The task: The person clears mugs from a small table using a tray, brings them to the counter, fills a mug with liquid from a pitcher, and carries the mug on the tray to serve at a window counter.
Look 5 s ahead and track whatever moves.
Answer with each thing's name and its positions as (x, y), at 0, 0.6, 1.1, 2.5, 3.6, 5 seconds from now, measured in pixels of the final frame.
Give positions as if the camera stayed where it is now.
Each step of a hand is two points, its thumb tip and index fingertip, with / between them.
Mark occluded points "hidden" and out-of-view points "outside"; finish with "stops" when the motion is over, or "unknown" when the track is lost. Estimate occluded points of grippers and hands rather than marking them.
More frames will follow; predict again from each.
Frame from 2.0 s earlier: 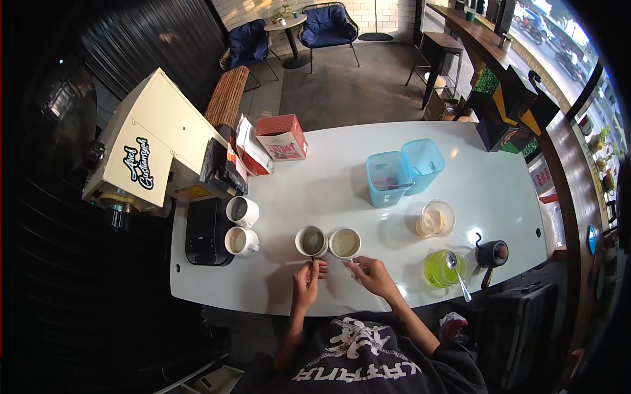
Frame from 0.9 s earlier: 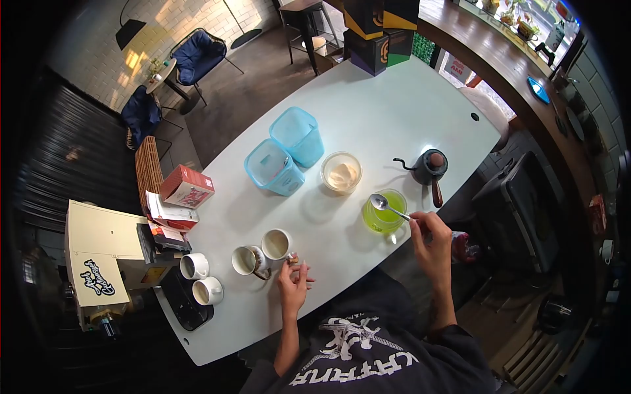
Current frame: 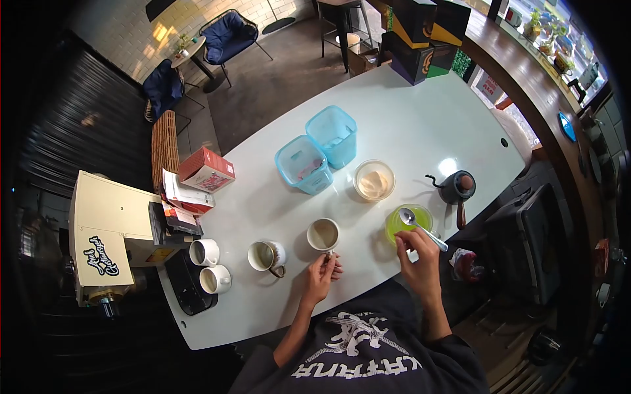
white mug with brown handle: (322, 235) (321, 231) (317, 253) outside outside (525, 387)
left hand: (334, 258)/(338, 259) (328, 254)/(340, 255) (324, 273)/(335, 275) (468, 386)/(457, 388) (514, 391)/(507, 391) (520, 379)/(513, 378)
right hand: (399, 242)/(399, 237) (343, 250)/(341, 221) (335, 276)/(332, 227) outside outside outside

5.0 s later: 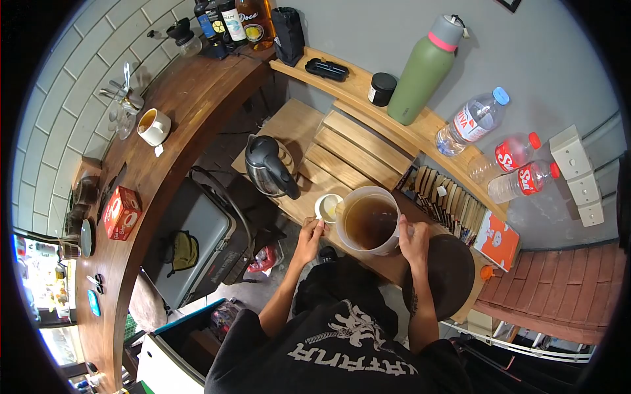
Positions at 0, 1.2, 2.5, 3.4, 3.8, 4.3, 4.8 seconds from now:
white mug with brown handle: (329, 208) (319, 210) (323, 210) (347, 208) (371, 235) (429, 277) (449, 295)
clear plastic pitcher of tea: (369, 222) (356, 221) (364, 220) (399, 232) (409, 236) (401, 232) (401, 232)
left hand: (322, 222)/(326, 229) (308, 223)/(317, 233) (309, 221)/(316, 233) (334, 221)/(337, 237) (357, 252)/(360, 267) (425, 292)/(421, 301) (445, 298)/(439, 306)
right hand: (402, 217)/(405, 232) (386, 212)/(391, 221) (393, 215)/(396, 222) (433, 236)/(428, 248) (445, 244)/(436, 253) (459, 301)/(473, 278) (447, 307)/(465, 283)

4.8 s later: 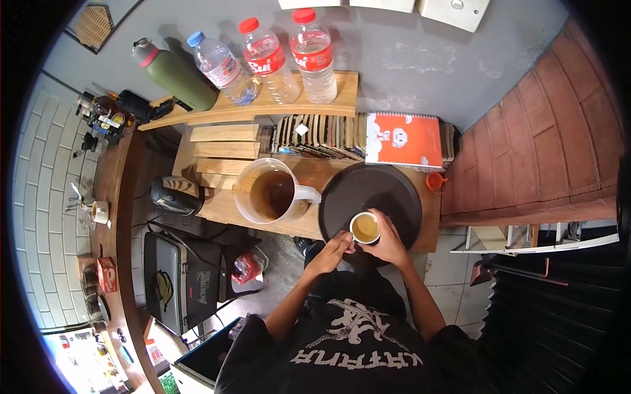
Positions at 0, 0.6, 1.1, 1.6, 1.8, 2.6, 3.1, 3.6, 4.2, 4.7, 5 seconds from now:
white mug with brown handle: (366, 229) (373, 218) (373, 217) (372, 218) (371, 225) (415, 307) (474, 358) (504, 374) (523, 385) outside outside
round dark serving tray: (370, 214) (370, 214) (371, 215) (370, 217) (369, 222) (411, 299) (471, 349) (502, 367) (521, 380) outside outside
left hand: (349, 236)/(353, 246) (330, 227)/(327, 219) (328, 222)/(325, 209) (328, 221)/(329, 211) (324, 226)/(326, 217) (399, 269)/(404, 261) (489, 328)/(492, 323) (528, 348)/(530, 346) (542, 368)/(543, 367) outside outside
right hand: (362, 244)/(371, 208) (371, 231)/(379, 202) (405, 225)/(420, 205) (417, 223)/(424, 221) (418, 230)/(420, 229) (436, 341)/(435, 340) (463, 385)/(464, 385) outside outside outside outside

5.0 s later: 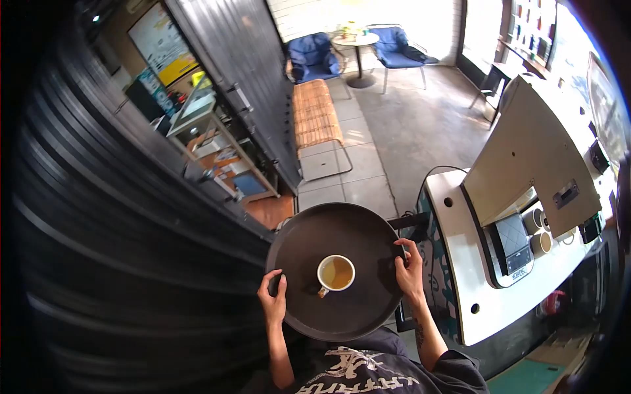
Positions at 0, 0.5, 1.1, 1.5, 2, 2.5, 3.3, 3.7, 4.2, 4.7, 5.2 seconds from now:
white mug with brown handle: (336, 273) (341, 179) (344, 119) (355, 81) (363, 60) (361, 41) (362, 26) (361, 23) (353, 22) (346, 28) (343, 26)
round dark serving tray: (336, 272) (338, 175) (341, 116) (353, 78) (362, 57) (360, 39) (361, 24) (360, 21) (352, 20) (345, 27) (340, 25)
left hand: (284, 277)/(281, 271) (299, 173)/(297, 167) (308, 115)/(310, 111) (326, 80)/(326, 77) (339, 58)/(338, 57) (341, 40)/(337, 37) (345, 27)/(341, 25) (345, 24)/(341, 23) (336, 22)/(338, 26) (331, 26)/(331, 31) (330, 25)/(331, 29)
right hand: (399, 259)/(398, 243) (392, 184)/(393, 170) (385, 123)/(385, 113) (389, 82)/(389, 76) (390, 60)/(390, 55) (382, 39)/(383, 36) (379, 23)/(378, 21) (376, 20)/(376, 18) (365, 17)/(365, 16) (356, 14)/(354, 17) (352, 32)/(353, 33)

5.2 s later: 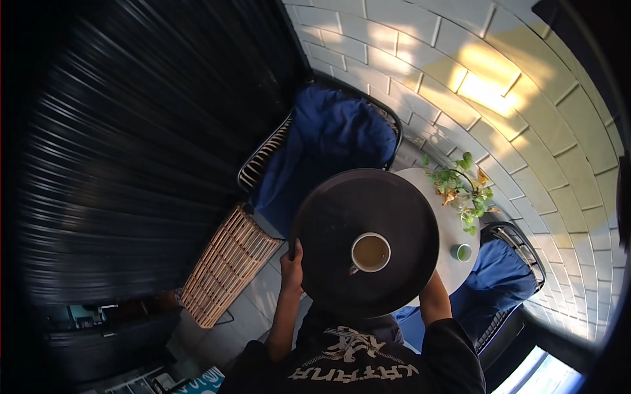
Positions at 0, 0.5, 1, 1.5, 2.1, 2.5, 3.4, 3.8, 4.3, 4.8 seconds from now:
white mug with brown handle: (371, 252) (370, 255) (370, 253) (366, 250) (367, 254) (400, 221) (405, 207) stops
round dark serving tray: (365, 243) (365, 245) (369, 246) (364, 245) (365, 250) (325, 255) (323, 269) (329, 265) (332, 266) (341, 266)
brown ceramic mug: hidden hidden hidden (436, 252) (437, 251) (437, 251) (437, 251) (437, 251) (438, 256) (448, 327)
left hand: (297, 241)/(308, 240) (298, 247)/(306, 243) (303, 245)/(313, 245) (299, 245)/(307, 245) (305, 250)/(311, 249) (270, 263)/(275, 263) (270, 285)/(276, 285) (276, 274)/(282, 274) (278, 270)/(284, 269) (286, 247)/(290, 250)
right hand: (421, 239)/(427, 233) (419, 227)/(426, 220) (430, 251)/(436, 242) (435, 253)/(453, 242) (366, 273)/(362, 234) (392, 238)/(398, 202) (400, 217)/(418, 194) (427, 272)/(437, 270) (427, 263)/(418, 263) (436, 327)/(426, 328)

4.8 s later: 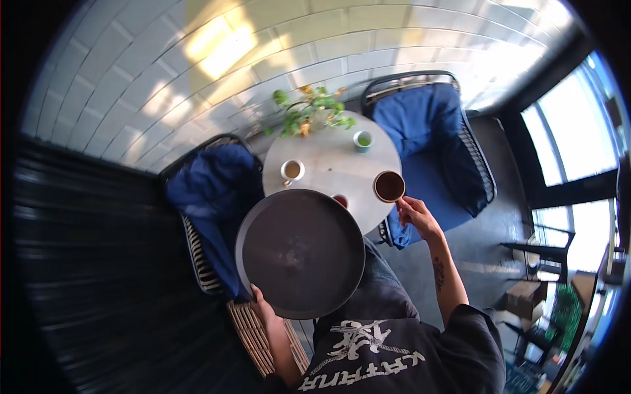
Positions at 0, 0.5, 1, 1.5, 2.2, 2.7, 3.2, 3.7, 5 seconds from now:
round dark serving tray: (300, 254) (440, 270) (504, 327) (537, 304) (531, 258) (514, 282) (518, 275) (517, 274) outside
brown ceramic mug: (388, 187) (527, 312) (538, 350) (563, 315) (560, 269) hidden hidden hidden outside
left hand: (251, 287)/(261, 286) (399, 250)/(392, 247) (505, 302)/(499, 303) (543, 276)/(536, 280) (532, 243)/(524, 245) (510, 272)/(501, 277) (512, 266)/(509, 271) (513, 263)/(505, 267) (512, 380)/(506, 378)
right hand: (402, 199)/(400, 210) (498, 309)/(488, 318) (514, 351)/(507, 353) (544, 321)/(540, 321) (548, 281)/(546, 282) (533, 267)/(532, 268) (540, 260)/(539, 260) (544, 265)/(543, 265) outside

